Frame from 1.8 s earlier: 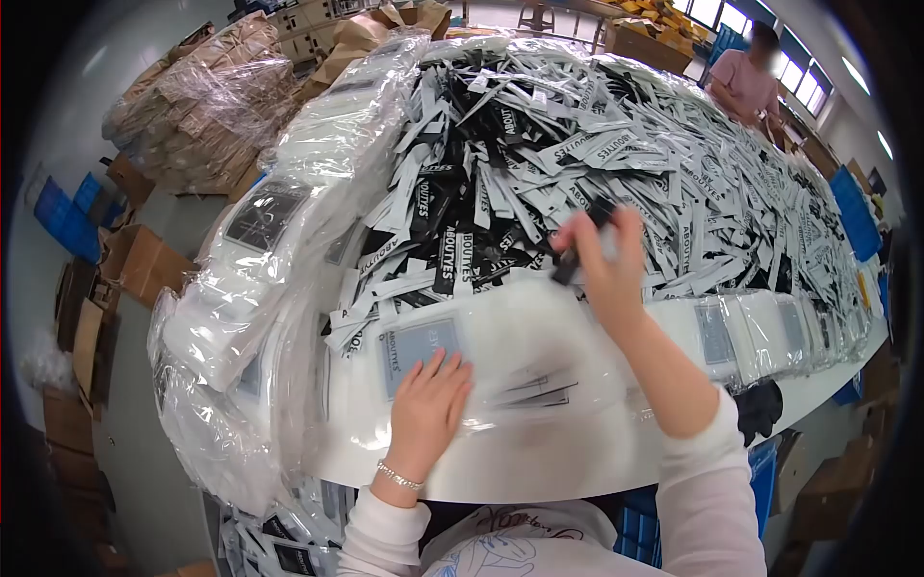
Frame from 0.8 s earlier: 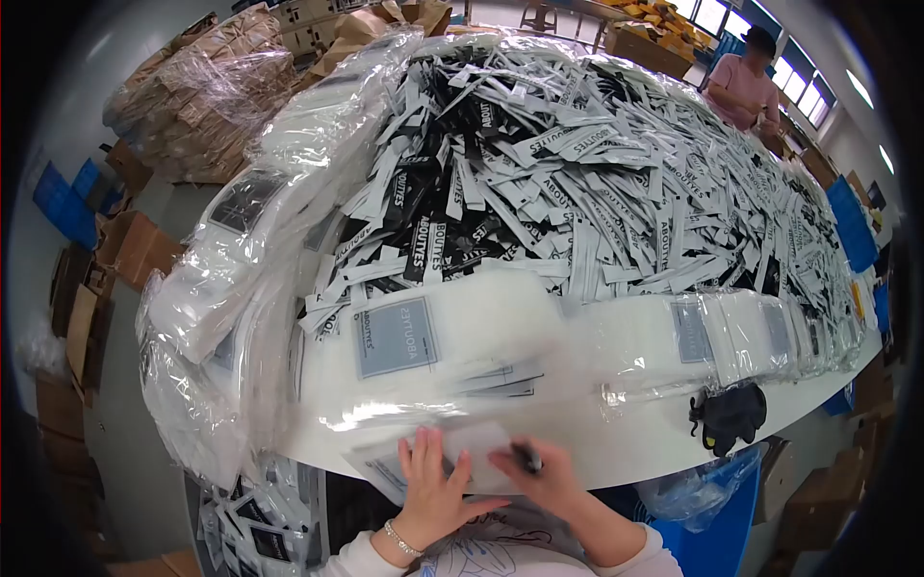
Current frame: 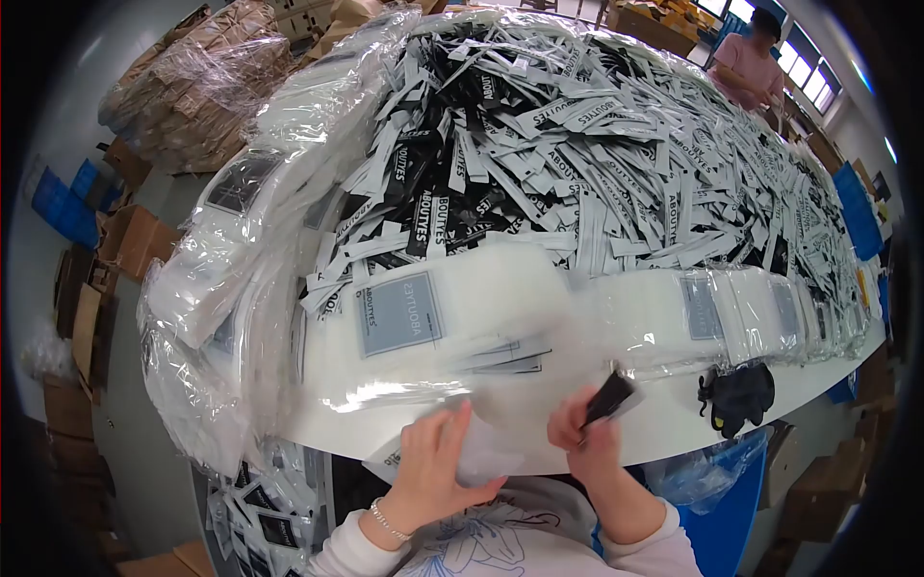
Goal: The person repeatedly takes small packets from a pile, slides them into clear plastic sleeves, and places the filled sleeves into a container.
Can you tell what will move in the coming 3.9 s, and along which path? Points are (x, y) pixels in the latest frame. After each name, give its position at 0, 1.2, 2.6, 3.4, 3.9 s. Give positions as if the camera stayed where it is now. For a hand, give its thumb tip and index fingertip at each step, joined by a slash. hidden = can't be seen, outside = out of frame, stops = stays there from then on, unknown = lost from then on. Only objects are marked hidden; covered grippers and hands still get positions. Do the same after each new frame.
clear plastic sleeve with grey label: (455, 453) (474, 455) hidden hidden hidden
black and white packet: hidden hidden hidden (552, 418) (595, 419)
left hand: (491, 478)/(462, 400) (485, 471)/(476, 412) (355, 519)/(351, 477) (528, 452)/(526, 445) (439, 351)/(436, 331)
right hand: (598, 420)/(574, 420) (503, 477)/(501, 461) (523, 195)/(533, 190) (554, 414)/(537, 395) (573, 407)/(577, 408)

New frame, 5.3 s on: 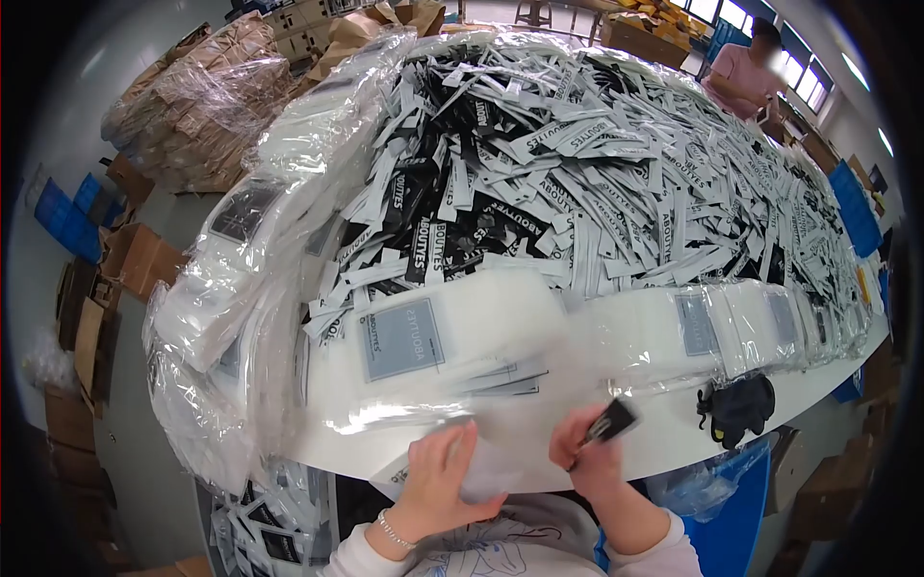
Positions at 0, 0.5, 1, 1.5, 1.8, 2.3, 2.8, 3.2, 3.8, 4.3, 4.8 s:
black and white packet: (611, 423) (513, 459) (462, 467) (460, 490) (478, 498) hidden hidden hidden hidden hidden hidden
clear plastic sleeve with grey label: (448, 466) (473, 467) (473, 466) (470, 469) (478, 479) hidden hidden hidden hidden hidden hidden
black and white packet: hidden hidden hidden hidden hidden hidden (426, 252) (435, 262) (496, 470) (597, 429) (617, 452)
left hand: (496, 493)/(475, 424) (519, 494)/(473, 421) (483, 492)/(461, 409) (476, 475)/(467, 436) (471, 466)/(476, 453) (291, 538)/(284, 528) (332, 504)/(334, 497) (408, 452)/(408, 436) (505, 476)/(514, 483) (461, 427)/(467, 394) (409, 385)/(414, 366)
right hand: (564, 450)/(564, 441) (501, 469)/(505, 416) (503, 483)/(507, 471) (512, 444)/(512, 424) (503, 469)/(499, 458) (531, 267)/(516, 256) (440, 254)/(423, 244) (431, 262)/(422, 254) (502, 447)/(485, 389) (595, 431)/(572, 399) (592, 438)/(595, 434)

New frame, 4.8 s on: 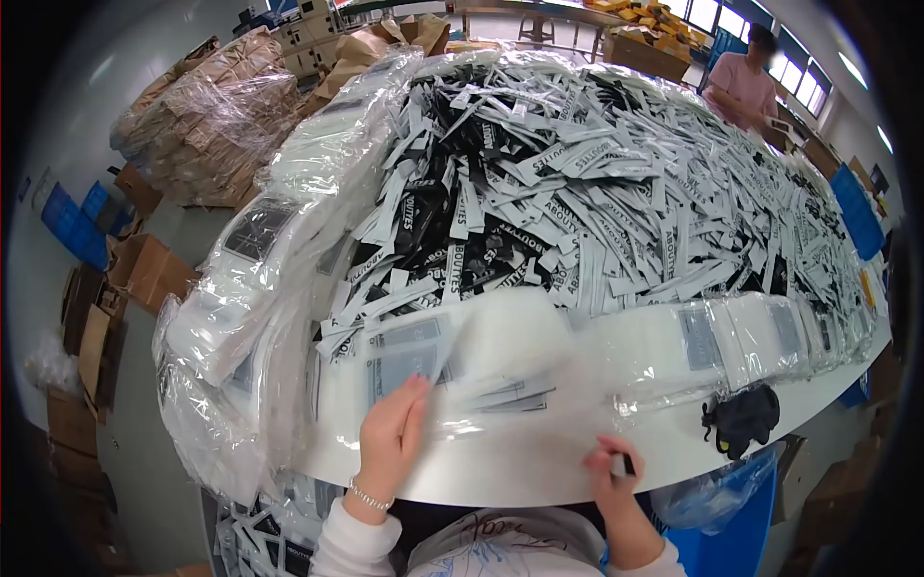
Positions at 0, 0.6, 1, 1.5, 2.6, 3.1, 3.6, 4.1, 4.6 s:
black and white packet: (622, 464) (559, 441) (524, 497) (541, 487) (479, 491) (484, 517) hidden hidden hidden
clear plastic sleeve with grey label: (445, 353) (477, 443) (456, 483) (483, 482) (484, 487) (485, 499) (462, 509) (303, 533) hidden
left hand: (420, 402)/(425, 383) (504, 489)/(500, 468) (508, 516)/(492, 455) (486, 513)/(481, 458) (500, 512)/(473, 432) (481, 489)/(486, 476) (456, 513)/(456, 490) (328, 555)/(307, 529) (402, 508)/(408, 491)
right hand: (598, 451)/(601, 448) (542, 449)/(544, 440) (493, 513)/(489, 495) (514, 494)/(527, 480) (514, 511)/(502, 501) (512, 494)/(508, 483) (472, 507)/(464, 496) (459, 292)/(442, 291) (431, 254)/(423, 250)

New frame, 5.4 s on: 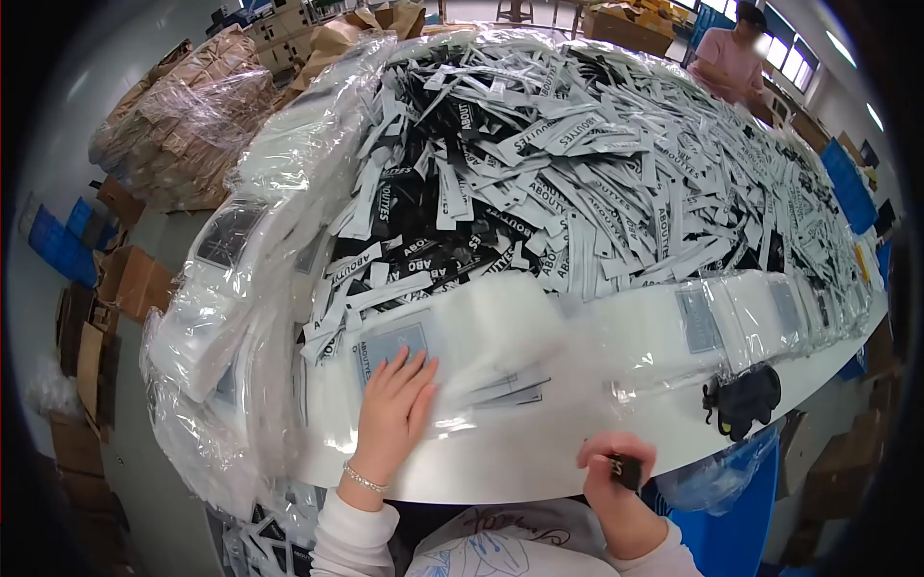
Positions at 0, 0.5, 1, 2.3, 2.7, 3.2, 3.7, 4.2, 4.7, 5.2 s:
black and white packet: (624, 470) (600, 450) (554, 431) (531, 481) (499, 487) (475, 512) (481, 514) hidden hidden hidden
clear plastic sleeve with grey label: (435, 342) (445, 385) (469, 440) (456, 484) (467, 480) (483, 488) (482, 498) (486, 510) hidden hidden
left hand: (432, 393)/(433, 366) (453, 424)/(450, 394) (508, 495)/(501, 463) (523, 511)/(470, 444) (514, 515)/(480, 449) (493, 491)/(472, 437) (468, 488)/(470, 483) (473, 514)/(483, 492) (281, 555)/(270, 537) (313, 524)/(285, 510)
right hand: (587, 455)/(611, 446) (575, 437)/(586, 437) (520, 447)/(534, 439) (515, 488)/(489, 444) (500, 514)/(491, 494) (510, 478)/(510, 462) (499, 489)/(497, 477) (511, 501)/(493, 489) (615, 275)/(610, 254) (573, 160)/(580, 159)

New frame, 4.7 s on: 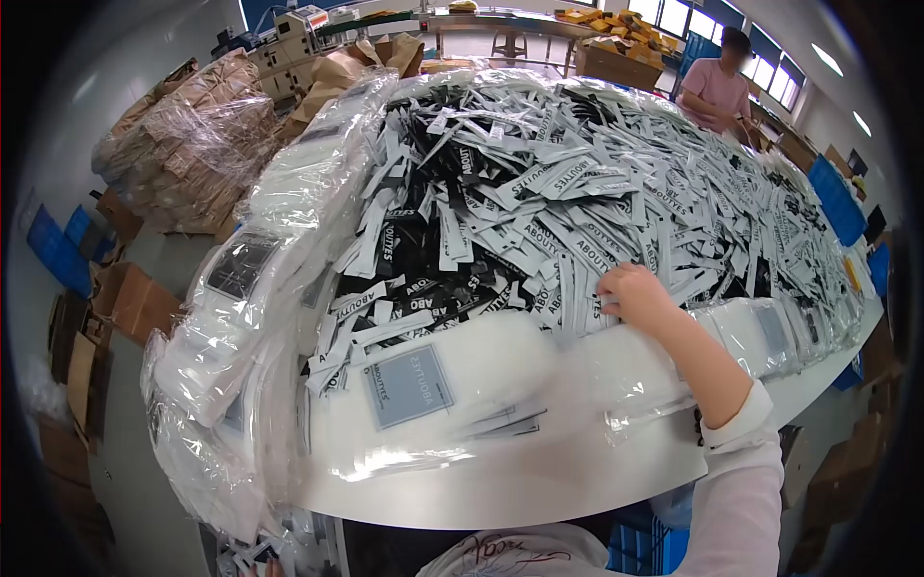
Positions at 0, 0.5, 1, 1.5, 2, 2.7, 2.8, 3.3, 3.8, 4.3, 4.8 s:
black and white packet: hidden hidden (621, 208) (631, 485) (591, 467) (528, 514) (535, 523) (553, 493) (524, 493) (475, 511) (486, 537)
clear plastic sleeve with grey label: (446, 375) (446, 375) (446, 375) (445, 377) (463, 445) (435, 514) (444, 528) (458, 518) (454, 511) (485, 507) (490, 519)
left hand: outside/(268, 561) (312, 550)/(284, 536) (437, 491)/(439, 471) (448, 430)/(445, 408) (480, 488)/(477, 468) (516, 529)/(492, 470) (509, 544)/(510, 489) (499, 530)/(479, 474) (532, 529)/(480, 474) (499, 527)/(449, 448) (500, 517)/(494, 486)
right hand: (607, 311)/(602, 291) (567, 204)/(573, 203) (623, 200)/(630, 220) (608, 478)/(615, 468) (568, 464)/(573, 465) (495, 525)/(499, 515) (497, 535)/(506, 525) (521, 505)/(535, 491) (508, 504)/(498, 460) (529, 509)/(519, 499) (533, 488)/(529, 461)

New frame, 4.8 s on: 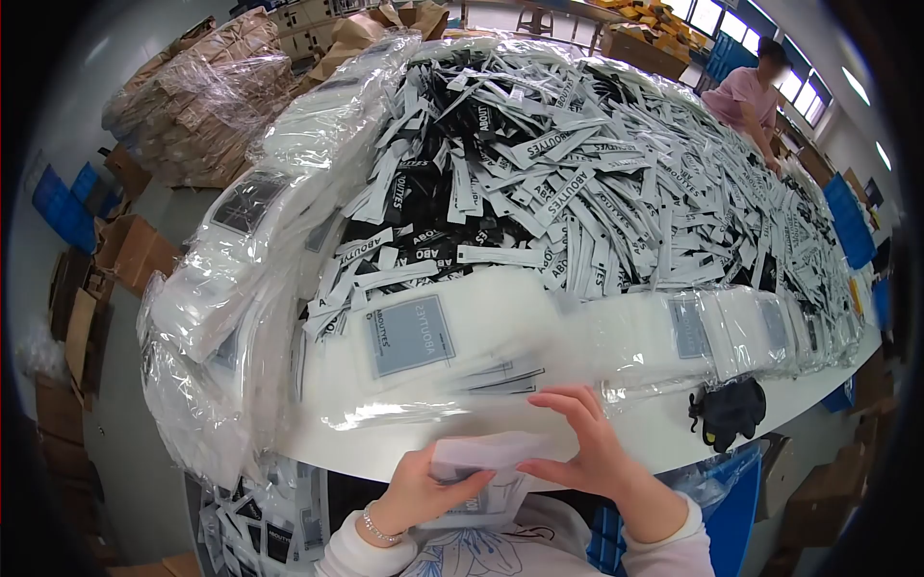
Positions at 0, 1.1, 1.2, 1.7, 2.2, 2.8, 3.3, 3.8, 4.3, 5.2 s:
clear plastic sleeve with grey label: (479, 475) (272, 517) stops
black and white packet: hidden hidden hidden hidden (451, 222) (472, 485) (624, 523) (605, 454) (599, 399) (538, 499)
clear plastic sleeve with grey label: (450, 327) (450, 327) (450, 327) (450, 327) (450, 327) (450, 327) (450, 327) (434, 326) (469, 420) (486, 498)
left hand: (489, 476)/(486, 442) (307, 532)/(294, 515) (302, 526)/(290, 510) (414, 482)/(429, 469) (421, 482)/(435, 469) (461, 462)/(488, 476) (476, 489)/(498, 448) (410, 372)/(409, 360) (492, 467)/(496, 457) (507, 515)/(512, 457)
right hand: (526, 445)/(525, 415) (463, 233)/(467, 222) (451, 233)/(459, 230) (460, 264)/(455, 245) (485, 219)/(477, 209) (511, 467)/(465, 442) (642, 461)/(598, 456) (586, 450)/(582, 447) (564, 420)/(560, 425) (504, 517)/(514, 497)

